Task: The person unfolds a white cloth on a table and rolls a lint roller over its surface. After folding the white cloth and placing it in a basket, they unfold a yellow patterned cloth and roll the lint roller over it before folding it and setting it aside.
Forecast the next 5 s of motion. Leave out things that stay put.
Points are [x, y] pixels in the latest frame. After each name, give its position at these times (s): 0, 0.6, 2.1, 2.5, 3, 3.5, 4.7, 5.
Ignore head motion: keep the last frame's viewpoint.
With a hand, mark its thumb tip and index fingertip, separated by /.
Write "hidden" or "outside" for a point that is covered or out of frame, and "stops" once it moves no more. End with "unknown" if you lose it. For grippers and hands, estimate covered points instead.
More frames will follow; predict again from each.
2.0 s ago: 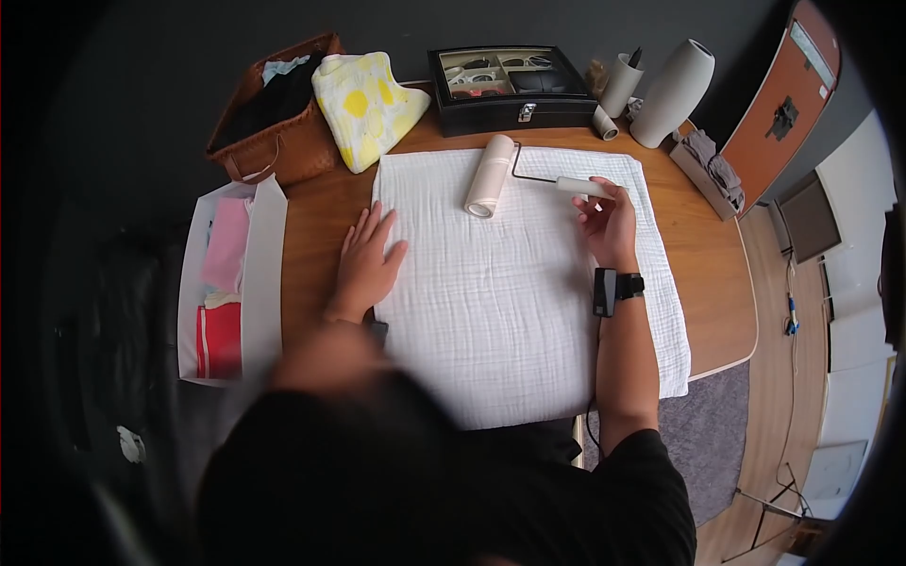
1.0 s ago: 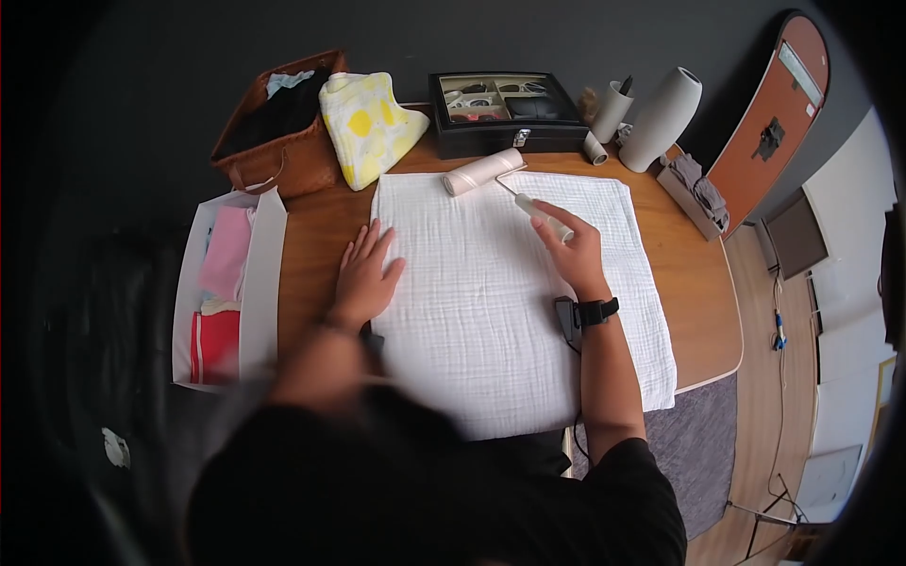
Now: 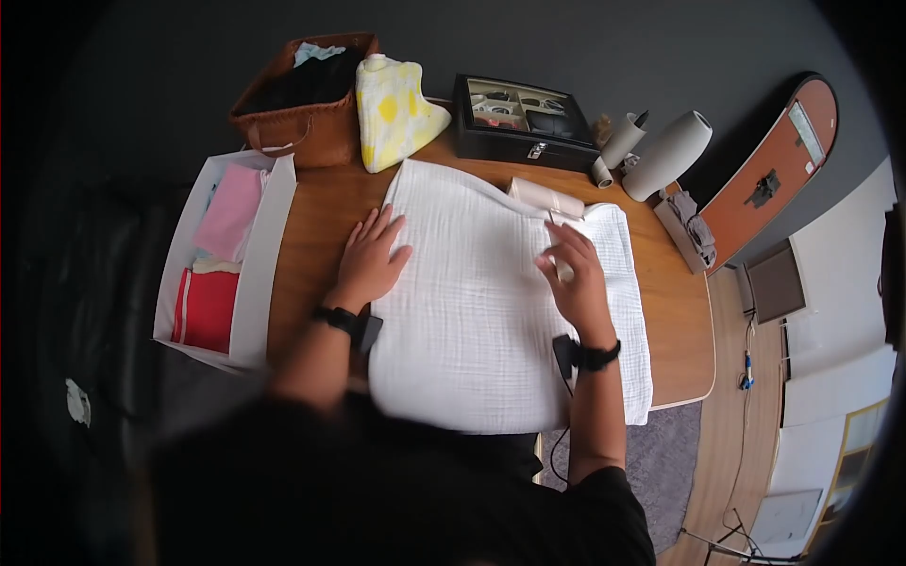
lint roller with white handle: [546, 200] [597, 277] [606, 243] [564, 267] [530, 193] [563, 284] [542, 242] [539, 250]
right hand: [540, 261]/[550, 258] [568, 338]/[575, 332] [626, 332]/[629, 310] [603, 341]/[605, 325] [579, 241]/[575, 227] [611, 336]/[608, 327] [576, 285]/[575, 281] [567, 273]/[571, 272]

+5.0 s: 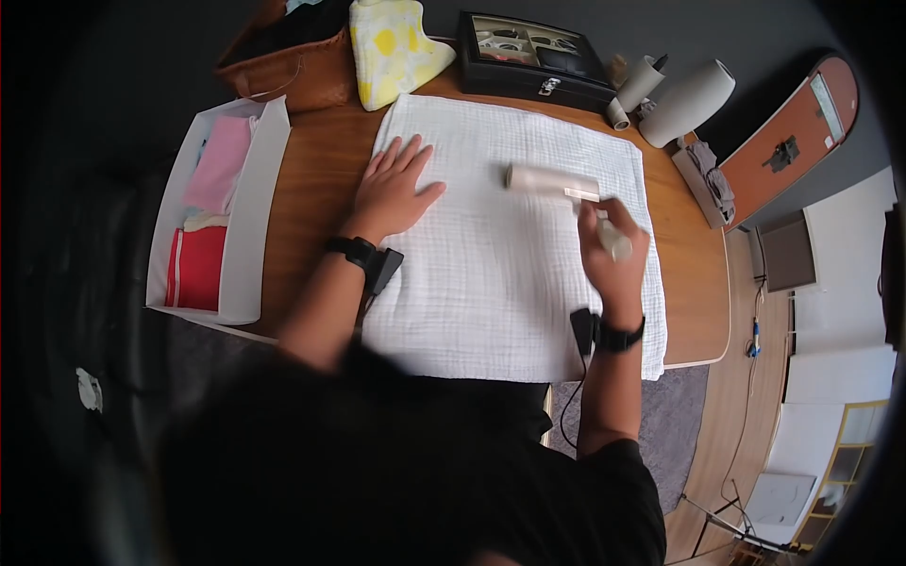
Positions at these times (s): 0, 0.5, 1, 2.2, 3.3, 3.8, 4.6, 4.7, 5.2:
lint roller with white handle: [553, 184] [535, 170] [523, 206] [524, 272] [497, 257] [518, 238] [508, 313] [508, 314] [533, 315]
left hand: [439, 185]/[425, 147] [437, 184]/[427, 147] [434, 183]/[427, 148] [464, 232]/[487, 187] [492, 237]/[459, 264] [544, 334]/[514, 333] [485, 354]/[477, 326] [482, 353]/[479, 333] [508, 337]/[468, 327]
right hand: [585, 210]/[588, 210] [578, 203]/[576, 203] [561, 251]/[567, 255] [565, 294]/[575, 295] [576, 200]/[574, 198] stops

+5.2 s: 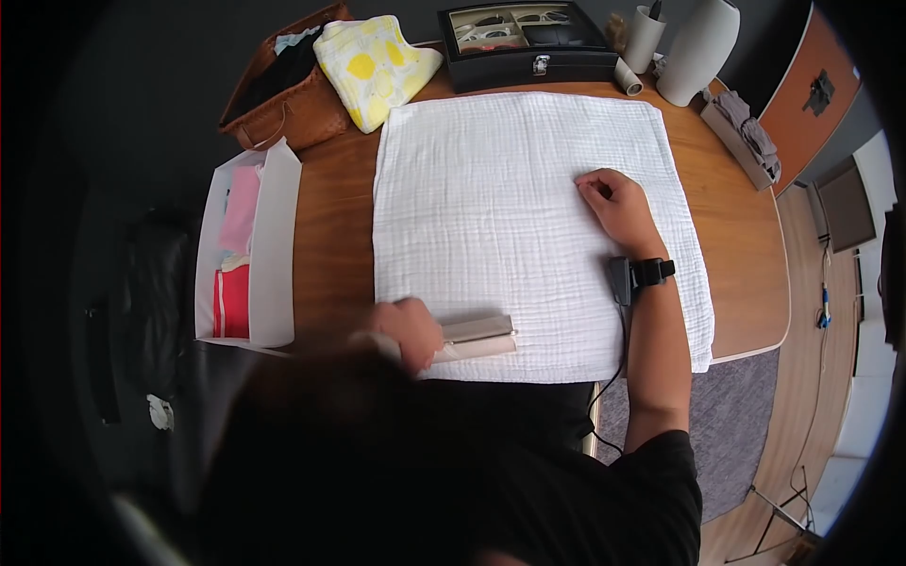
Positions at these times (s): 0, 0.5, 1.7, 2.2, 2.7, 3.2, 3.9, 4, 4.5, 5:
lint roller with white handle: [462, 340] [456, 292] [493, 170] [512, 160] [494, 108] [497, 222] [489, 146] [491, 204] [483, 167] [465, 208]
left hand: [407, 369]/[403, 352] [356, 195]/[398, 268] [419, 103]/[447, 158] [499, 217]/[486, 239] [510, 171]/[493, 180] [484, 338]/[453, 343] [498, 188]/[482, 215] [478, 270]/[460, 294] [464, 207]/[454, 237] [425, 284]/[439, 287]
right hand: [586, 188]/[585, 183] [586, 188]/[586, 184] [586, 188]/[585, 185] [586, 184]/[603, 203] [586, 186]/[606, 204] [592, 179]/[597, 181] [630, 188]/[610, 158] [627, 186]/[608, 156] [621, 190]/[600, 162] [618, 193]/[600, 169]

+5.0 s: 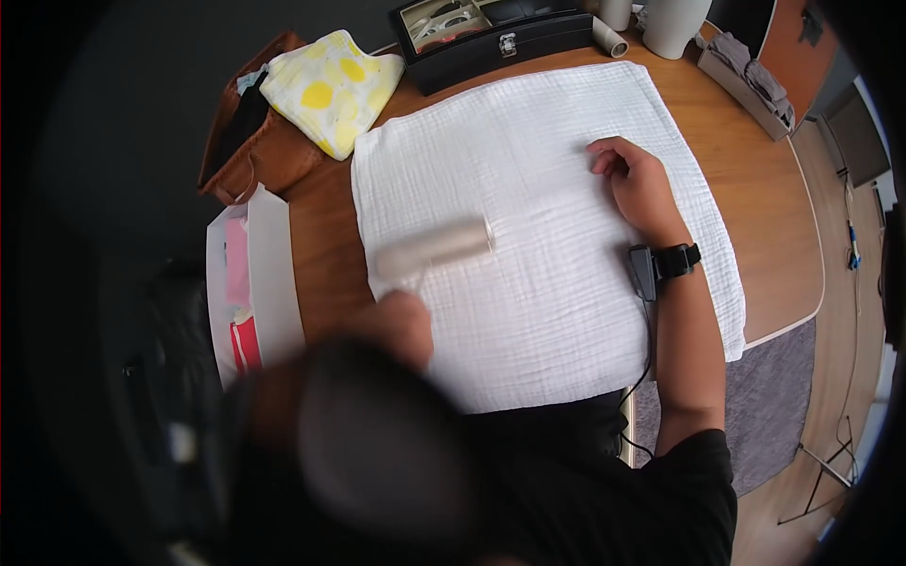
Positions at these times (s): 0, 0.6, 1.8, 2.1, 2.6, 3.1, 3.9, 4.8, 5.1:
lint roller with white handle: [432, 249] [396, 170] [426, 272] [442, 350] [544, 271] [532, 271] [665, 193] [614, 160] [442, 180]
left hand: [397, 349]/[422, 338] [375, 211]/[385, 232] [458, 339]/[446, 344] [449, 384]/[459, 333] [386, 201]/[399, 205] [397, 209]/[402, 200] [390, 207]/[404, 203] [400, 205]/[413, 207] [406, 206]/[416, 207]
right hand: [621, 176]/[594, 153] [620, 173]/[595, 156] [594, 184]/[575, 154] [438, 379]/[401, 315] [644, 200]/[633, 198] [631, 200]/[617, 224] [754, 158]/[749, 168] [719, 119]/[714, 132] [564, 162]/[559, 163]

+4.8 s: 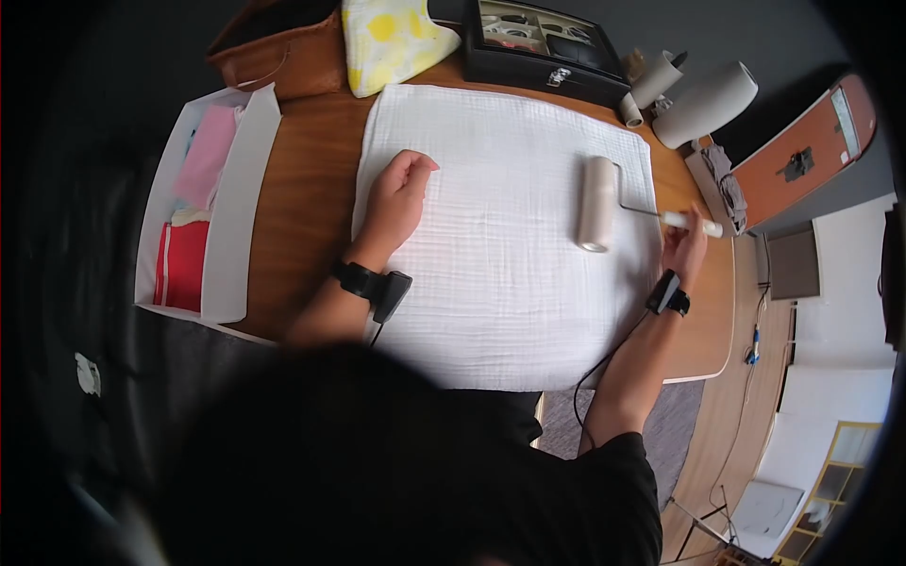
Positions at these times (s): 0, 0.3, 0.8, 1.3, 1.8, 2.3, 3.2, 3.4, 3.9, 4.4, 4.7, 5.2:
lint roller with white handle: [599, 204] [475, 159] [623, 207] [496, 166] [613, 209] [520, 233] [482, 244] [576, 260] [540, 261] [621, 312] [597, 300] [555, 346]
right hand: [695, 206]/[686, 213] [585, 190]/[575, 189] [709, 218]/[697, 221] [608, 175]/[595, 185] [706, 218]/[696, 223] [637, 189]/[625, 189] [601, 207]/[594, 223] [690, 247]/[683, 252] [661, 262]/[651, 269] [721, 308]/[713, 314] [700, 311]/[692, 315] [679, 336]/[671, 341]

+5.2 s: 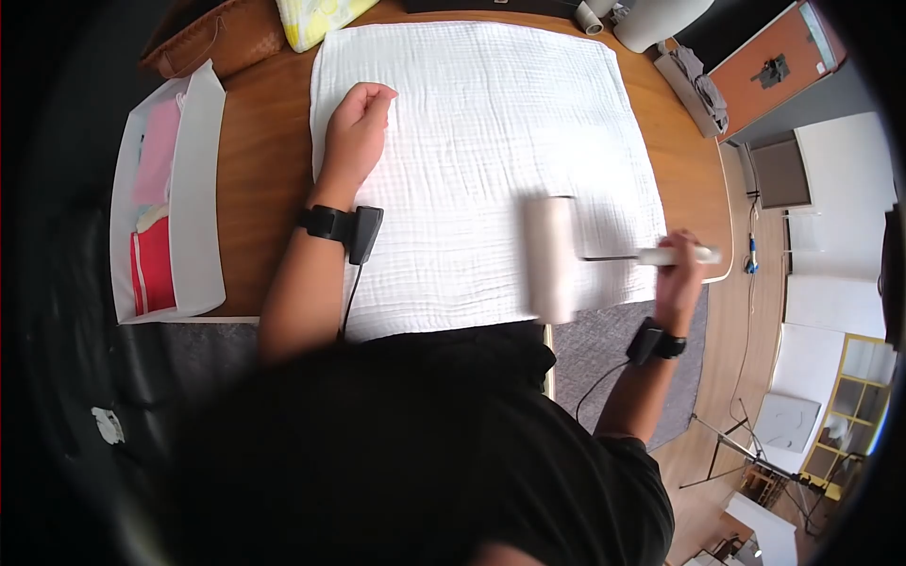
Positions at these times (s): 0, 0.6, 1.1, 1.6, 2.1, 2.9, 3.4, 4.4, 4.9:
lint roller with white handle: [551, 259] [471, 232] [657, 269] [547, 154] [639, 220] [587, 193] [593, 53] [598, 35] [623, 149]
left hand: [388, 93]/[394, 99] [391, 96]/[396, 98] [396, 97]/[396, 102] [401, 107]/[401, 105] [391, 212]/[386, 157] [394, 218]/[385, 158] [394, 217]/[382, 157] [360, 203]/[383, 157] [385, 223]/[359, 159]
right hand: [681, 231]/[674, 238] [607, 230]/[595, 237] [727, 297]/[718, 297] [644, 190]/[635, 188] [729, 249]/[717, 248] [649, 254]/[658, 253] [631, 93]/[636, 89] [611, 72]/[620, 64] [678, 211]/[681, 196]

